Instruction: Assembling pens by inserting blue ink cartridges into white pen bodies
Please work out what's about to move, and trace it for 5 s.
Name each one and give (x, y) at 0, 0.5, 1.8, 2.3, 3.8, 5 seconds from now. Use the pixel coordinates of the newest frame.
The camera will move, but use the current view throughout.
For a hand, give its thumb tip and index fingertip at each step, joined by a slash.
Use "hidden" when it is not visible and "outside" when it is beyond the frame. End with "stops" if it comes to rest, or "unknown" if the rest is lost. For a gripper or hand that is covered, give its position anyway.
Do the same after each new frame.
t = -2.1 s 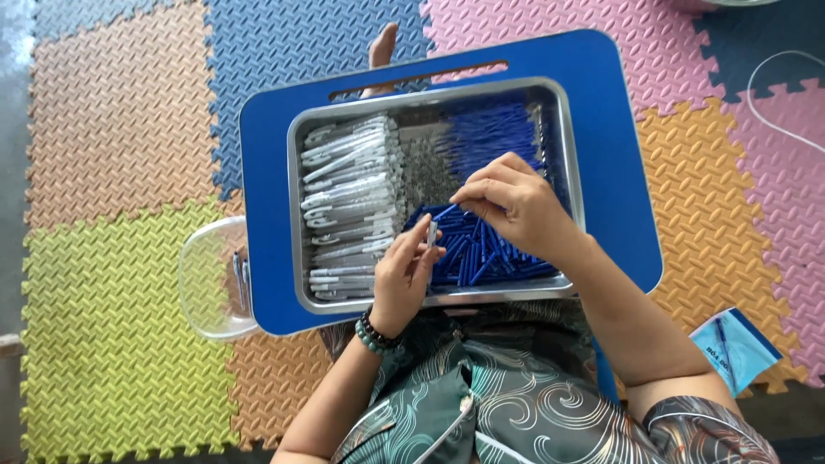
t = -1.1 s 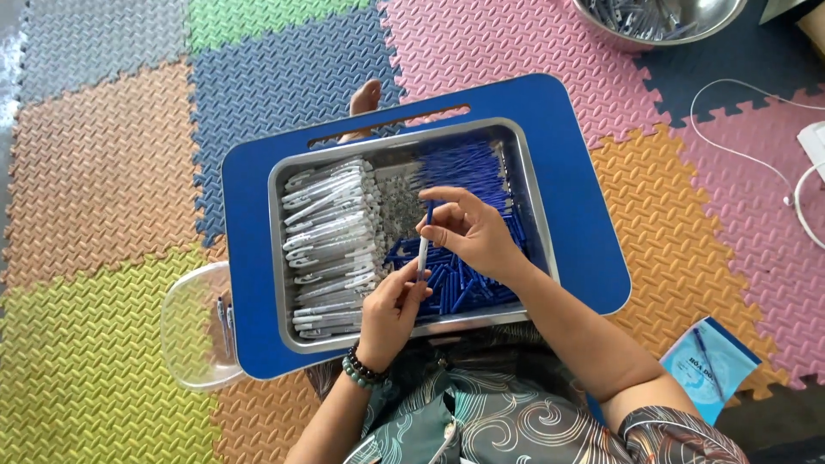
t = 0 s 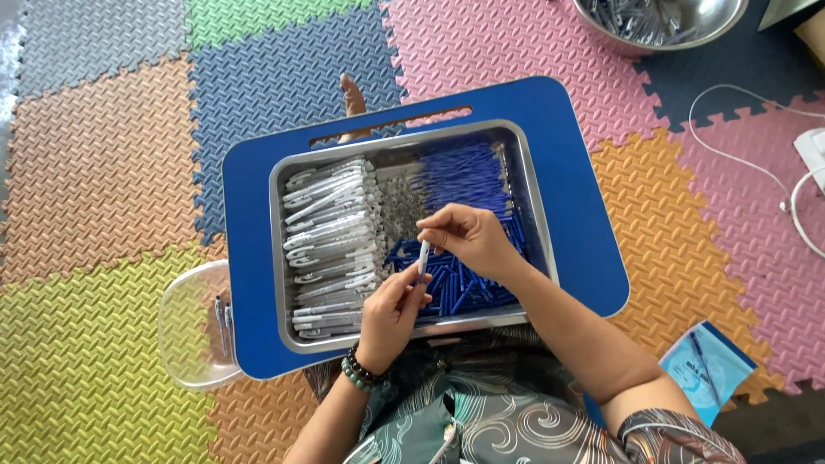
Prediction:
white pen body: (421, 263) (427, 268) (419, 282) (170, 301) hidden hidden
white pen body: hidden hidden hidden hidden (375, 233) (413, 252)
small metal spring: hidden hidden hidden hidden (412, 196) (416, 234)
left hand: (420, 285)/(420, 259) (423, 289)/(426, 261) (416, 296)/(419, 272) (180, 324)/(154, 312) (372, 246)/(381, 237) (415, 268)/(414, 239)
right hand: (424, 234)/(423, 223) (430, 229)/(427, 227) (424, 229)/(421, 232) (426, 209)/(423, 205) (416, 191)/(417, 184) (422, 229)/(422, 221)

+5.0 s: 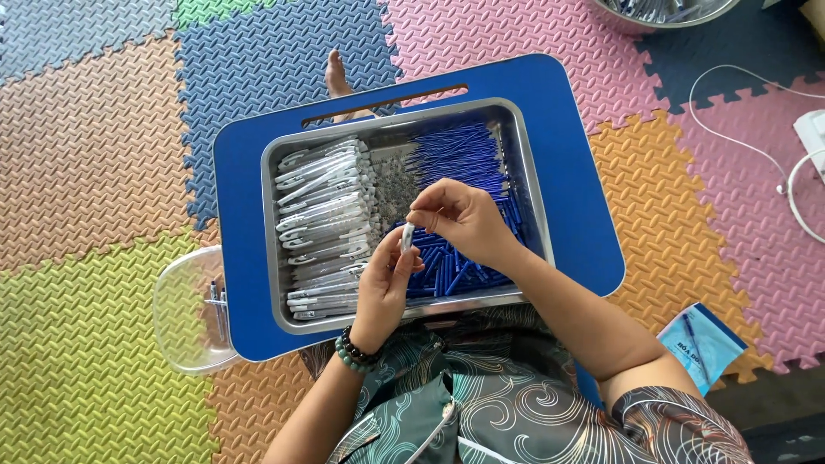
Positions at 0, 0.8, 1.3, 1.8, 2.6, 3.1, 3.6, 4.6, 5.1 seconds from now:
blue ink cartridge: hidden hidden hidden hidden hidden hidden (462, 214) (434, 229) hidden
left hand: (409, 256)/(407, 226) (413, 262)/(411, 232) (411, 264)/(412, 239) (414, 265)/(416, 242) (414, 266)/(416, 245) (411, 265)/(414, 245) (407, 263)/(400, 229) (416, 267)/(415, 235) (405, 264)/(397, 229)
right hand: (416, 216)/(415, 207) (415, 232)/(412, 224) (431, 224)/(426, 218) (467, 188)/(467, 177) (458, 195)/(452, 181) (452, 178)/(455, 178) (461, 225)/(457, 215) (436, 216)/(446, 208) (435, 207)/(428, 204)

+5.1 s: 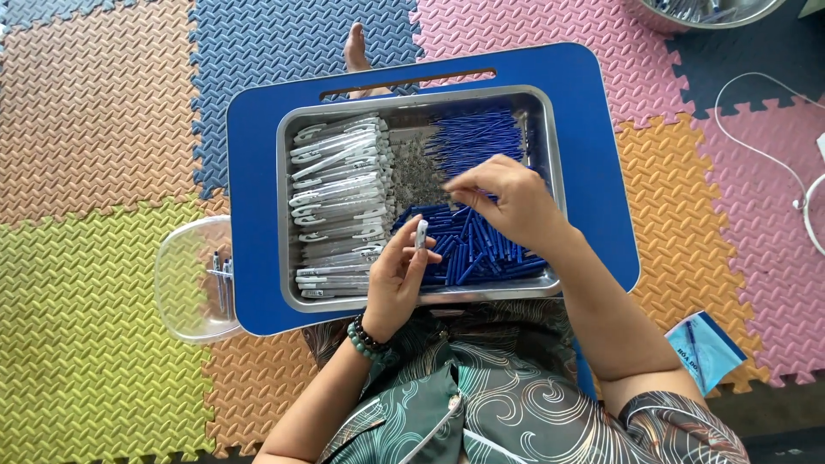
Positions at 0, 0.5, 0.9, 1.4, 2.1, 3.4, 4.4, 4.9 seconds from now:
white pen body: (421, 236) (420, 248) (422, 249) (422, 248) (427, 234) (430, 237) (439, 223) (440, 224)
blue pen plunger: hidden hidden hidden (468, 208) (460, 200) (442, 207) hidden hidden
left hand: (419, 251)/(415, 214) (420, 253)/(400, 212) (422, 254)/(404, 213) (424, 254)/(406, 214) (426, 250)/(424, 221) (432, 248)/(431, 221) (427, 250)/(433, 228) (431, 252)/(434, 230)
right hand: (456, 194)/(449, 191) (470, 223)/(477, 218) (475, 220)/(475, 212) (479, 209)/(474, 202) (466, 199)/(457, 166) (441, 199)/(442, 187) (452, 181)/(450, 186) (450, 183)/(453, 189)

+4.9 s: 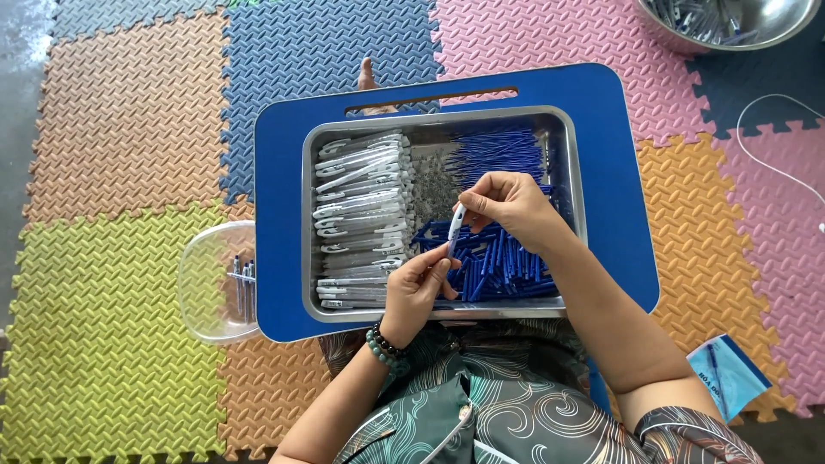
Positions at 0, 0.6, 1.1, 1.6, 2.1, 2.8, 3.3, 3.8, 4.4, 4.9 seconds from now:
white pen body: (454, 235) (453, 236) (242, 219) (241, 255) (239, 292) stops
white pen body: hidden hidden hidden hidden hidden (375, 242) (429, 267) (445, 256) (440, 255) (435, 250)
small metal spring: hidden hidden hidden hidden (464, 216) (487, 216) (473, 222) hidden hidden hidden
left hand: (444, 263)/(447, 242) (442, 263)/(447, 243) (268, 249)/(267, 235) (225, 258)/(210, 249) (334, 244)/(335, 237) (353, 255)/(341, 248) (434, 260)/(426, 239) (452, 265)/(444, 242) (444, 261)/(436, 241) (434, 257)/(433, 232)
right hand: (464, 196)/(466, 201) (466, 196)/(463, 201) (464, 197)/(465, 197) (451, 199)/(456, 197) (467, 218)/(466, 214) (494, 218)/(487, 213) (474, 228)/(475, 221) (447, 247)/(448, 241) (453, 248)/(448, 246) (514, 203)/(522, 202)

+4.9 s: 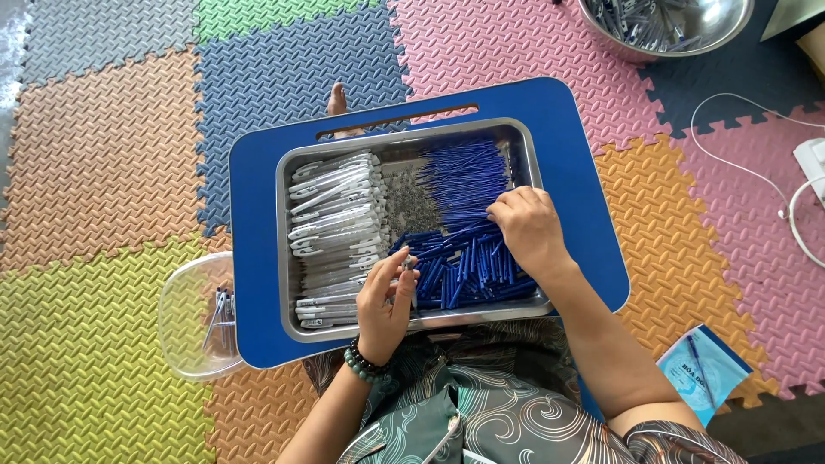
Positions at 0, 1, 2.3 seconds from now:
right hand: (484, 213)/(492, 212) (444, 205)/(457, 194) (573, 44)/outside

